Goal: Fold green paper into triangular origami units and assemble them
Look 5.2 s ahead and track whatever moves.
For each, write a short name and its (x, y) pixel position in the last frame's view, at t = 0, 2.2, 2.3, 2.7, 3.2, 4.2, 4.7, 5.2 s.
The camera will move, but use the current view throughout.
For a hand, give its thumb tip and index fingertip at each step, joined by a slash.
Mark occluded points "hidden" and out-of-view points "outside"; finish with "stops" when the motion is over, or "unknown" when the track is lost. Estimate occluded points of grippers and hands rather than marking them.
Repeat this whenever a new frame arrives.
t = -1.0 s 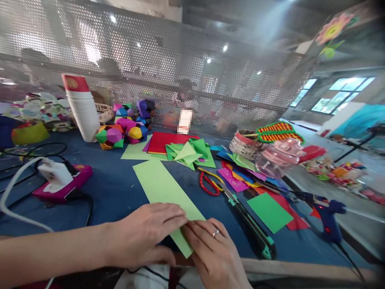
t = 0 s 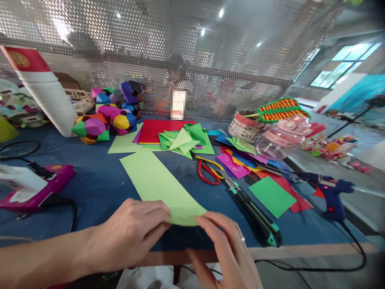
light green paper strip: (159, 186) (155, 184) (155, 183) (155, 184) (156, 186) (171, 180) (172, 180) (166, 183)
left hand: (167, 221)/(172, 226) (170, 210)/(177, 205) (171, 208)/(177, 203) (178, 227)/(186, 222) (176, 225)/(186, 220) unknown

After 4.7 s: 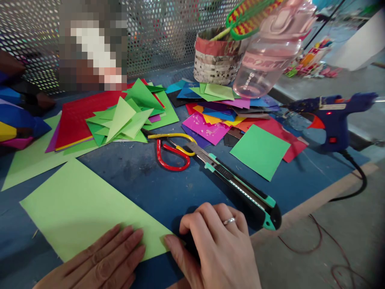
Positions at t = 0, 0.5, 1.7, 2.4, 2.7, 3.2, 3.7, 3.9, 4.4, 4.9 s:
light green paper strip: (90, 213) (88, 217) (77, 232) (41, 263) (61, 243) (77, 239) (59, 259) (64, 256) (81, 227) hidden
right hand: (173, 228)/(186, 237) (188, 228)/(177, 223) outside/(118, 269) outside/(107, 277) outside/(116, 277) (198, 281)/(178, 257) (165, 261)/(141, 234) (160, 254)/(137, 229) (177, 266)/(148, 250) unknown

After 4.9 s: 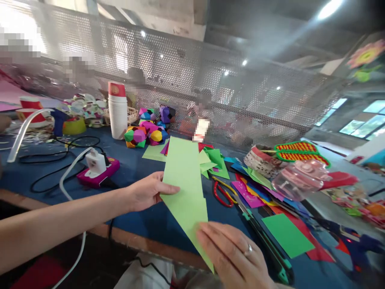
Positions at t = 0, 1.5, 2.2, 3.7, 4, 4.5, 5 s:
light green paper strip: (185, 185) (196, 155) (192, 158) (200, 168) (202, 169) (193, 155) (192, 153)
left hand: (185, 192)/(187, 185) (187, 172)/(192, 170) (190, 179)/(194, 173) (194, 191)/(197, 185) (198, 194)/(184, 208) (194, 182)/(179, 194) (195, 183)/(182, 194)
right hand: (215, 250)/(196, 236) (196, 177)/(199, 178) (197, 176)/(201, 181) (211, 171)/(219, 187) (214, 171)/(219, 186) (202, 175)/(202, 185) (193, 179)/(202, 189)

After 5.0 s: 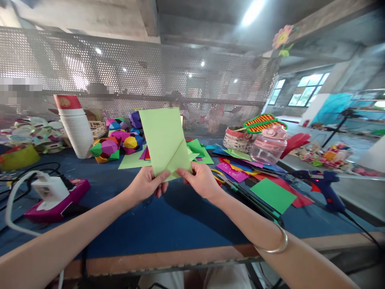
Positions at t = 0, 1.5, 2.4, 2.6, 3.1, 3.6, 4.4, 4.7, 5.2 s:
light green paper strip: (166, 144) (162, 171) (151, 199) (146, 199) stops
red and yellow handled scissors: (218, 177) (218, 177) (218, 177) (218, 177) (218, 177) (212, 176) (187, 202) (193, 187) (190, 193)
black and teal utility knife: (257, 204) (257, 204) (257, 204) (254, 205) (255, 193) (249, 195) (231, 201) stops
left hand: (175, 173)/(166, 190) (177, 229)/(166, 241) (172, 201)/(178, 193) (172, 200)/(175, 198) (172, 200)/(175, 198) (173, 205)/(176, 197) (172, 207)/(176, 204) stops
right hand: (173, 171)/(186, 179) (179, 172)/(192, 183) (225, 178)/(227, 181) (239, 192)/(241, 186) (249, 189)/(248, 185) (206, 180)/(207, 171) (165, 216)/(168, 205) (176, 194)/(177, 188) (169, 195)/(174, 191)

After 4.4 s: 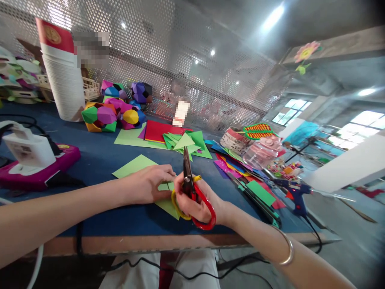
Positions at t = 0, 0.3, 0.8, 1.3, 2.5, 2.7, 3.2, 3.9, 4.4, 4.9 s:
light green paper strip: (147, 181) (147, 181) (147, 181) (147, 181) (147, 181) (147, 181) (147, 181) (158, 194) (178, 212) (181, 215)
red and yellow handled scissors: (191, 191) (197, 178) (196, 183) (199, 174) (201, 164) (200, 166) (207, 184) stops
black and teal utility knife: (259, 204) (259, 204) (259, 204) (259, 204) hidden hidden hidden (259, 208) (235, 248) (229, 251)
left hand: (176, 193)/(179, 191) (174, 195)/(175, 190) (174, 194)/(175, 191) (173, 193)/(175, 189) (174, 190)/(177, 186) (174, 190)/(176, 186) (175, 191)/(178, 184) (176, 193)/(178, 178) (184, 202)/(201, 202) (186, 197)/(200, 203)
right hand: (175, 202)/(178, 192) (184, 182)/(186, 176) (182, 182)/(185, 179) (185, 175)/(189, 172) (188, 166)/(191, 164) (190, 167)/(192, 165) (228, 184)/(224, 178) (256, 211)/(253, 199) (242, 263)/(230, 237) (231, 263)/(219, 238)

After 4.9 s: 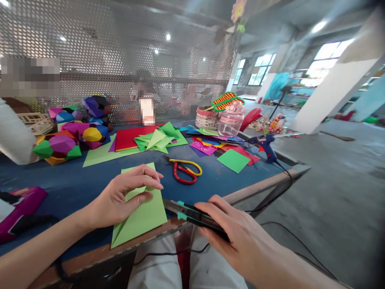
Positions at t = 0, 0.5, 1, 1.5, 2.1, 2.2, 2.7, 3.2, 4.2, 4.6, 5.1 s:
light green paper strip: (140, 207) (141, 201) (140, 201) (139, 200) (139, 200) hidden hidden hidden (138, 199) stops
black and teal utility knife: (200, 218) (210, 234) (197, 237) (190, 247) (181, 258) (181, 259) (173, 261) (166, 273) (147, 269) (145, 274) (143, 275)
left hand: (151, 190)/(162, 189) (162, 212)/(177, 191) (164, 212)/(174, 183) unknown
right hand: (205, 226)/(194, 211) (216, 244)/(199, 224) (209, 242)/(184, 220) (210, 257)/(184, 231) (202, 274)/(180, 237) (201, 275)/(179, 239) (193, 274)/(173, 240) (186, 282)/(166, 247) (170, 284)/(151, 248) (166, 286)/(147, 249) (162, 285)/(142, 250)

